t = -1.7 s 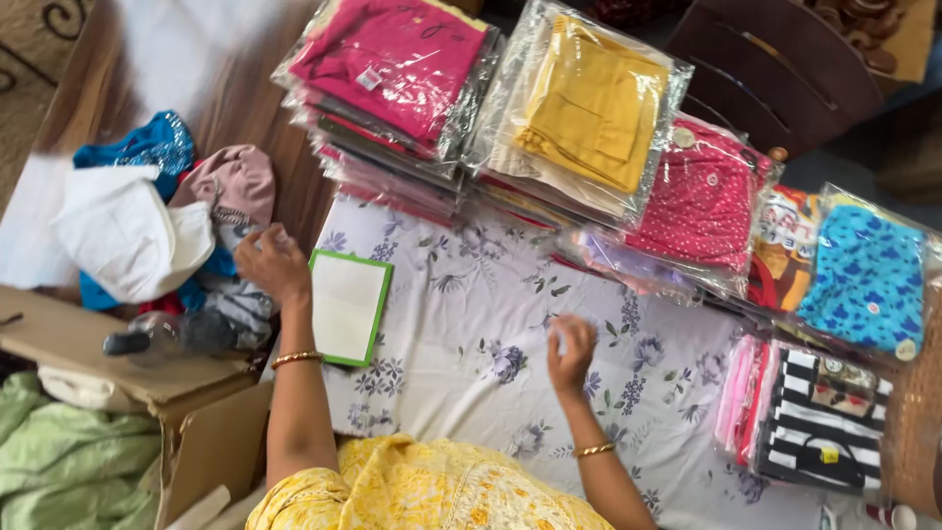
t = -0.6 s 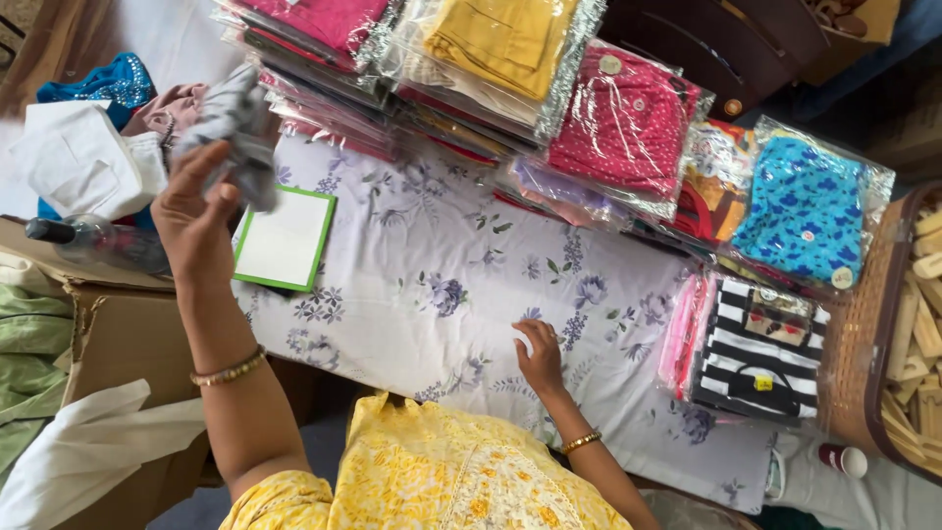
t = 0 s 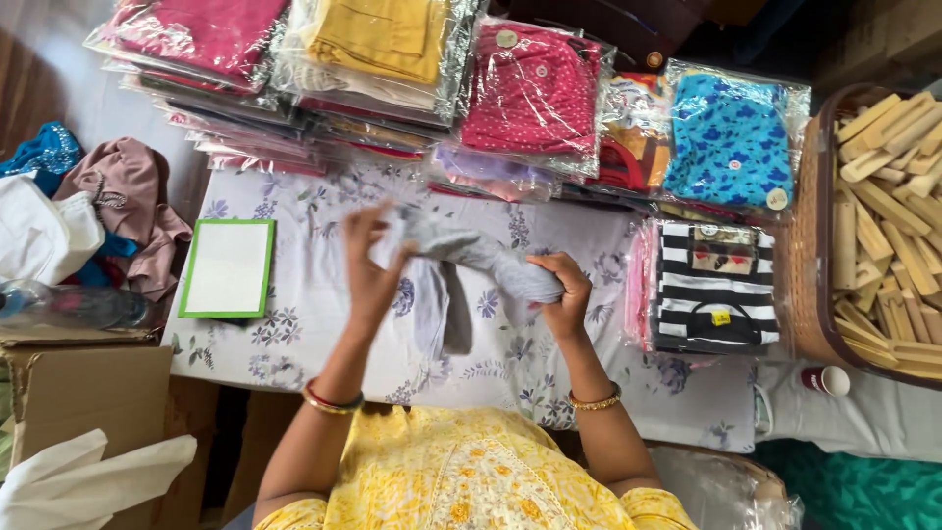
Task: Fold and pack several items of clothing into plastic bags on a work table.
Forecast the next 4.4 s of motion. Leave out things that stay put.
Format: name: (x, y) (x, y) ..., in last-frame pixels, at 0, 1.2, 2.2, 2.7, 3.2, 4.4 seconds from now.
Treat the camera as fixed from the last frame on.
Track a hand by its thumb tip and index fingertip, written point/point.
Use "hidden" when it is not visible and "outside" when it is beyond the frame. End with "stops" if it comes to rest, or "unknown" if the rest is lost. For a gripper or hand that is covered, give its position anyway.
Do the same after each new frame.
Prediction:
grey printed T-shirt: (459, 262) (561, 219) (523, 236) (436, 258) (445, 237) (447, 309)
left hand: (419, 245)/(390, 202) (491, 135)/(484, 140) (443, 296)/(440, 289) (335, 315)/(322, 321) (343, 289)/(348, 279) (362, 262)/(362, 257)
right hand: (536, 275)/(531, 259) (754, 205)/(744, 203) (502, 144)/(485, 121) (487, 342)/(494, 319) (548, 276)/(544, 269) (556, 263)/(561, 248)

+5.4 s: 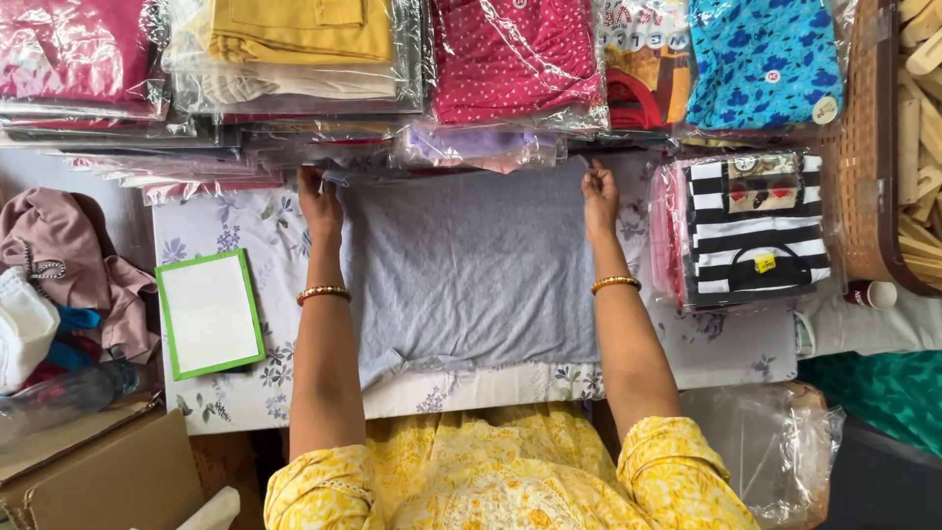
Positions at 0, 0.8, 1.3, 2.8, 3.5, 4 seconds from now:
grey printed T-shirt: (468, 265) (451, 264) (441, 236) (440, 232) (449, 238) (438, 245)
left hand: (333, 178)/(325, 172) (339, 388)/(343, 380) (331, 300)/(299, 262) (327, 260)/(308, 244) (362, 314)/(336, 290) (353, 318)/(326, 291)
right hand: (585, 175)/(587, 172) (581, 361)/(583, 360) (575, 278)/(587, 253) (502, 283)/(507, 257) (538, 286)/(554, 252) (551, 284)/(566, 247)

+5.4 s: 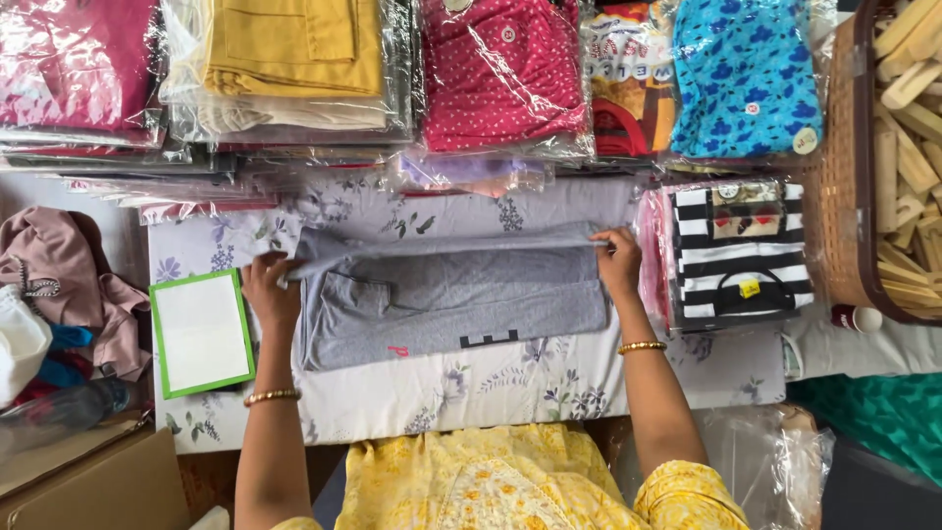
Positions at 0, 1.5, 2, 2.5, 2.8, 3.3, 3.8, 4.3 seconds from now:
grey printed T-shirt: (453, 291) (446, 273) (449, 267) (449, 275) (452, 278) (453, 274) (445, 278) (433, 283)
left hand: (294, 275)/(301, 261) (347, 271)/(333, 237) (338, 279)/(344, 270) (350, 264)/(352, 252) (409, 270)/(395, 233) (409, 264)/(389, 228) (464, 280)/(469, 264) (511, 260)/(517, 247)
right hand: (601, 245)/(596, 236) (561, 243)/(564, 217) (571, 254)/(569, 243) (569, 252)/(566, 235) (505, 261)/(509, 231) (581, 242)/(604, 216) (578, 256)/(601, 244) (546, 292)/(558, 272)

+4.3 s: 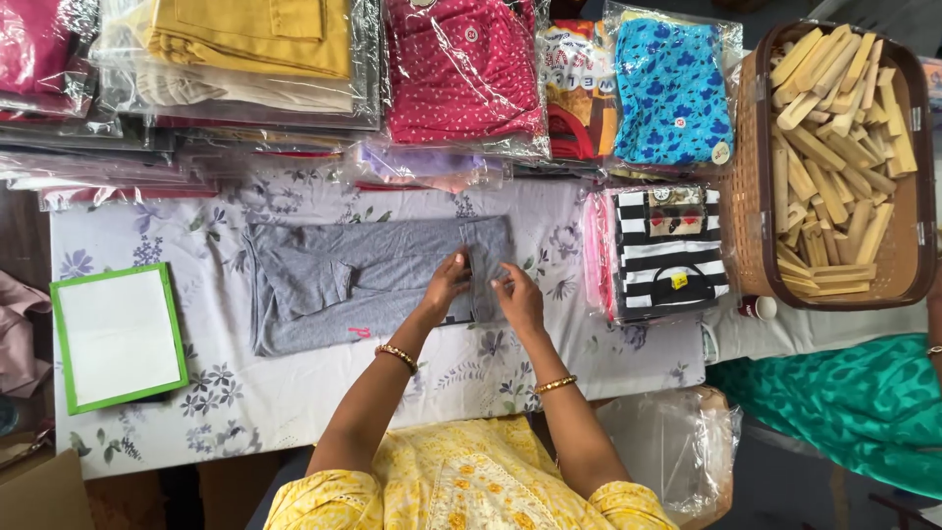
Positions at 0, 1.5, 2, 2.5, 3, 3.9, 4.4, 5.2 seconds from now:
grey printed T-shirt: (380, 280) (330, 270) (267, 272) (266, 279) (277, 283) (388, 234) (428, 272) (429, 284)
left hand: (457, 255)/(461, 244) (408, 303)/(391, 277) (254, 320)/(225, 302) (220, 324)/(200, 311) (226, 336)/(209, 328) (324, 275)/(335, 260) (376, 250)/(378, 240) (379, 227)/(377, 199)
right hand: (491, 284)/(502, 264) (391, 220)/(381, 205) (233, 211)/(234, 198) (214, 227)/(195, 210) (219, 234)/(193, 217) (473, 258)/(471, 248) (483, 251)/(490, 242) (474, 233)/(483, 211)

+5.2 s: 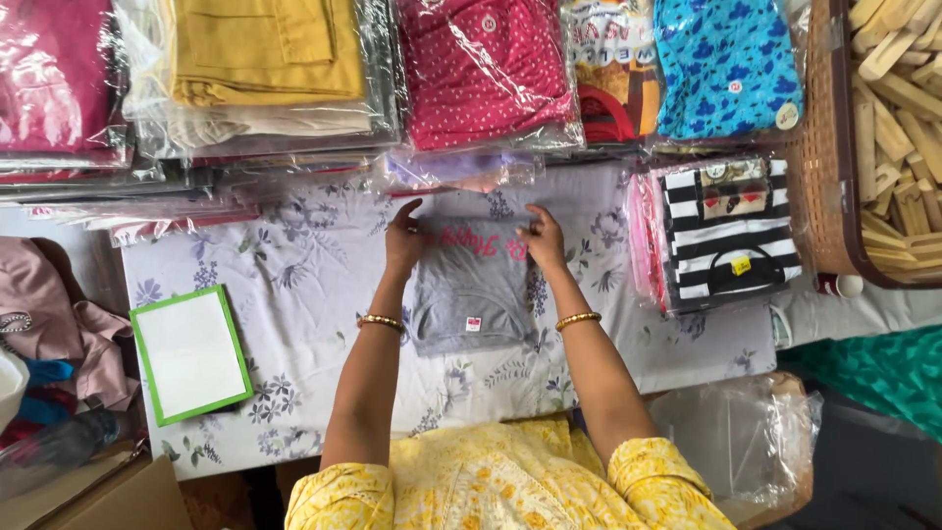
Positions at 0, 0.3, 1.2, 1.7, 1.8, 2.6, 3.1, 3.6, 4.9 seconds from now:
left hand: (423, 229)/(419, 200) (417, 278)/(405, 254) (408, 327)/(416, 298) (418, 323)/(420, 295) (422, 326)/(411, 299) (424, 345)/(417, 308) (419, 336)/(417, 302) (420, 323)/(417, 295) (427, 237)/(413, 211)
right hand: (518, 228)/(527, 205) (522, 265)/(534, 243) (503, 312)/(510, 295) (527, 325)/(529, 300) (523, 323)/(531, 299) (520, 338)/(532, 308) (530, 335)/(541, 300) (534, 317)/(542, 300) (526, 238)/(532, 219)

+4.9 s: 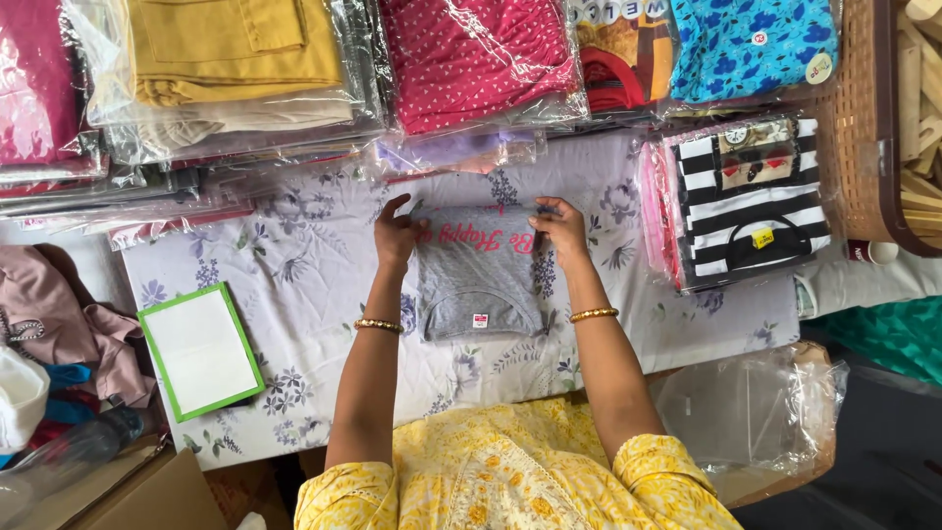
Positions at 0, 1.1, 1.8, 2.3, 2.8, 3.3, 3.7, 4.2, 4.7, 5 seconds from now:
left hand: (426, 224)/(411, 197) (422, 270)/(410, 238) (430, 272)/(412, 249) (428, 291)/(410, 260) (416, 200)/(406, 191) (421, 213)/(404, 192) (418, 208)/(407, 190) (419, 231)/(403, 208) (415, 241)/(408, 217) (455, 267)/(456, 229)
right hand: (529, 221)/(535, 201) (525, 269)/(536, 241) (526, 273)/(534, 254) (531, 289)/(537, 280) (527, 203)/(532, 194) (529, 214)/(539, 197) (523, 203)/(532, 188) (523, 203)/(539, 188) (520, 227)/(534, 204) (505, 249)/(515, 215)

